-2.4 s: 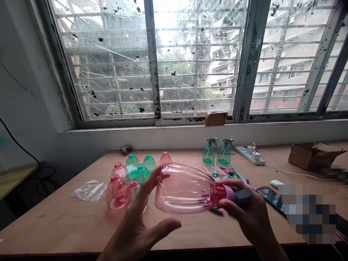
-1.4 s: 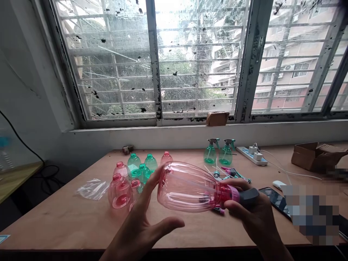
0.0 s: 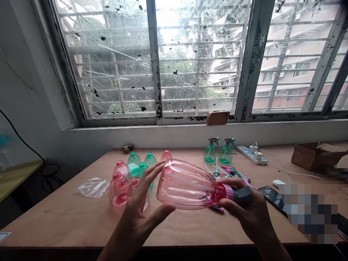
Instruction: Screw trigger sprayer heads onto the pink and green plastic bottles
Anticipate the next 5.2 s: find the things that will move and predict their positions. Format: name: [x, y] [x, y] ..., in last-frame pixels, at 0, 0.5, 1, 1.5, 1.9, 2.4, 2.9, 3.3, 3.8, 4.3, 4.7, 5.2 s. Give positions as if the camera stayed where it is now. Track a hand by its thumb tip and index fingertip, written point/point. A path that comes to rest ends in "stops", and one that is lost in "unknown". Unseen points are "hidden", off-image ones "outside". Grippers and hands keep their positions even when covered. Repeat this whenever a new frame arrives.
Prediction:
translucent pink plastic bottle: [187, 186] [184, 187] [183, 197] [181, 196] [183, 192] [184, 188] [186, 189] [186, 186] [186, 185] [185, 186] [185, 187] [184, 190]
left hand: [173, 199]/[165, 166] [170, 197]/[161, 166] [168, 221]/[157, 172] [162, 234]/[156, 170] [163, 215]/[155, 169] [169, 211]/[160, 167] [170, 212]/[160, 167] [171, 211]/[162, 168] [169, 207]/[159, 166] [169, 209]/[158, 167] [169, 207]/[161, 167] [170, 206]/[165, 167]
right hand: [212, 197]/[215, 187] [211, 201]/[212, 190] [211, 206]/[212, 194] [212, 206]/[213, 195] [212, 199]/[215, 190] [210, 196]/[213, 189] [211, 197]/[215, 189] [211, 197]/[216, 187] [211, 197]/[216, 188] [210, 199]/[214, 189] [212, 198]/[215, 189] [209, 203]/[213, 191]

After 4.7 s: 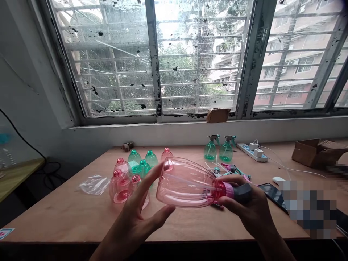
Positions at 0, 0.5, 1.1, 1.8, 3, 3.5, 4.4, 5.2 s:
translucent pink plastic bottle: [186, 183] [184, 187] [184, 188] [188, 183] [182, 190] [175, 195] [195, 153] [197, 154]
gray and pink trigger sprayer head: [239, 192] [236, 193] [234, 193] [237, 188] [232, 196] [221, 202] [219, 145] [202, 140]
left hand: [170, 204]/[161, 164] [171, 202]/[165, 164] [173, 206]/[165, 163] [174, 209]/[163, 163] [173, 210]/[165, 164] [155, 176]/[165, 169] [170, 181]/[164, 158] [143, 172]/[139, 163]
right hand: [212, 195]/[216, 185] [209, 200]/[214, 187] [210, 197]/[213, 188] [212, 189]/[212, 186] [212, 201]/[212, 189] [209, 191]/[202, 196] [208, 144]/[214, 146] [198, 140]/[201, 136]

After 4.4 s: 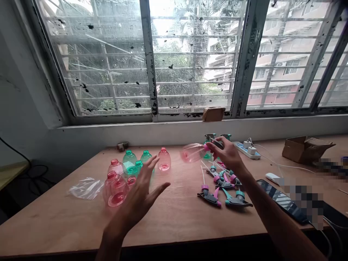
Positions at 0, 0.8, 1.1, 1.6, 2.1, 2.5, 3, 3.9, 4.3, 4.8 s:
gray and pink trigger sprayer head: [216, 145] [198, 140] stops
translucent pink plastic bottle: [132, 186] [132, 186] [135, 197] [180, 197] [170, 178] [179, 185] [181, 189] [176, 186] [179, 189] [182, 192]
gray and pink trigger sprayer head: [209, 198] [209, 198] [209, 198] [206, 187] [286, 191] [240, 192] [236, 194] [239, 197] [236, 200] [235, 196]
left hand: [167, 182]/[161, 159] [139, 174]/[134, 164] [140, 184]/[136, 172] [184, 208]/[183, 180] [177, 191]/[171, 164] [185, 199]/[173, 167] [189, 211]/[166, 161] [183, 207]/[156, 157] [184, 213]/[160, 160] [192, 217]/[162, 164]
right hand: [205, 143]/[210, 146] [195, 139]/[197, 136] [201, 156]/[201, 146] [198, 191]/[193, 177] [300, 173]/[273, 176] [236, 179]/[222, 180] [209, 199]/[211, 188] [212, 207]/[215, 187] [212, 213]/[216, 189] [214, 211]/[216, 190]

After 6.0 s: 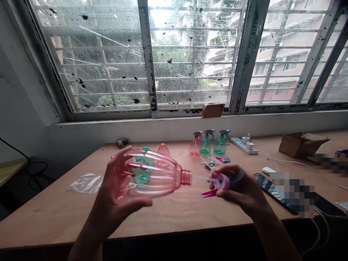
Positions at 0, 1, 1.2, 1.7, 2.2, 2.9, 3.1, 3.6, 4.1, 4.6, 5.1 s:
translucent pink plastic bottle: [151, 175] [177, 189] [175, 191] [175, 188] [175, 188] [175, 188] [175, 188] [175, 188] [175, 188] [175, 188] [177, 178]
gray and pink trigger sprayer head: [227, 181] [239, 172] [236, 177] [213, 229] [215, 240] [216, 236] [221, 234] [212, 213] [206, 213] [224, 173] [234, 167]
left hand: [152, 193]/[128, 147] [180, 198]/[178, 180] [176, 203]/[174, 184] [205, 237]/[207, 220] [223, 243]/[216, 240] [213, 234]/[211, 239] [217, 231]/[220, 232] outside/[212, 223] [223, 234]/[208, 208] [183, 204]/[171, 164] [179, 196]/[171, 169]
right hand: [214, 194]/[217, 174] [233, 173]/[238, 168] [223, 183]/[232, 178] [203, 234]/[209, 227] [220, 233]/[209, 238] [209, 233]/[223, 238] [206, 228]/[225, 239] [227, 223]/[214, 199] [210, 199]/[203, 197] [217, 174]/[212, 168] [228, 158]/[225, 157]

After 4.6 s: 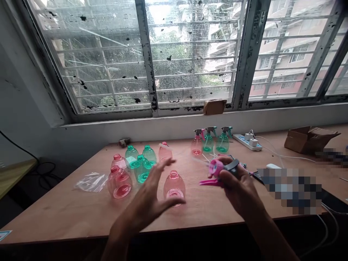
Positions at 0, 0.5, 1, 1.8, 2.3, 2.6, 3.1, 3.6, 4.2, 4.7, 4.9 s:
translucent pink plastic bottle: [175, 189] [177, 176] [168, 171] [175, 180] [175, 177] [177, 175] [176, 181] [176, 187] [175, 181] [176, 176] [177, 177]
gray and pink trigger sprayer head: [224, 171] [235, 165] [267, 164] [228, 178] [221, 181] [224, 181] [233, 190] [237, 191] [230, 190] [227, 187] [229, 183]
left hand: [183, 201]/[171, 162] [180, 194]/[172, 167] [171, 192]/[159, 157] [183, 204]/[164, 155] [177, 200]/[156, 151] [170, 191]/[158, 152] [159, 201]/[148, 160] [166, 214]/[155, 162] [165, 202]/[156, 155] [164, 195]/[153, 157] [167, 197]/[154, 158]
right hand: [217, 172]/[212, 166] [228, 156]/[226, 154] [255, 161]/[255, 154] [206, 184]/[209, 172] [203, 184]/[203, 177] [203, 184]/[205, 178] [207, 197]/[209, 184] [208, 194]/[212, 181] [206, 193]/[208, 184] [204, 190]/[205, 180] [207, 188]/[206, 180]

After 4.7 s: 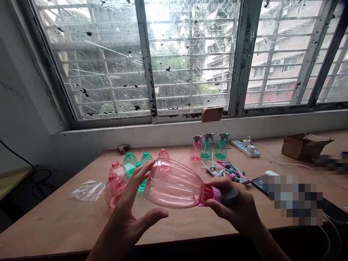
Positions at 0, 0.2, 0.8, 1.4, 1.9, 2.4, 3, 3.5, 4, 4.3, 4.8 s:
gray and pink trigger sprayer head: [226, 195] [227, 192] [227, 195] [225, 193] [226, 195] [229, 193] [233, 196] stops
left hand: [163, 204]/[153, 165] [166, 206]/[154, 166] [159, 211]/[150, 168] [159, 207]/[152, 168] [156, 203]/[151, 168] [156, 210]/[152, 173] [155, 209]/[151, 172] [160, 206]/[150, 170] [155, 205]/[154, 181] [159, 202]/[155, 171] [158, 200]/[156, 170]
right hand: [203, 198]/[204, 189] [206, 197]/[205, 188] [204, 201]/[204, 192] [204, 199]/[205, 190] [205, 198]/[203, 191] [208, 199]/[207, 190] [208, 199]/[209, 191] [210, 201]/[210, 191] [213, 200]/[211, 190] [211, 199]/[210, 190] [212, 196]/[211, 188]

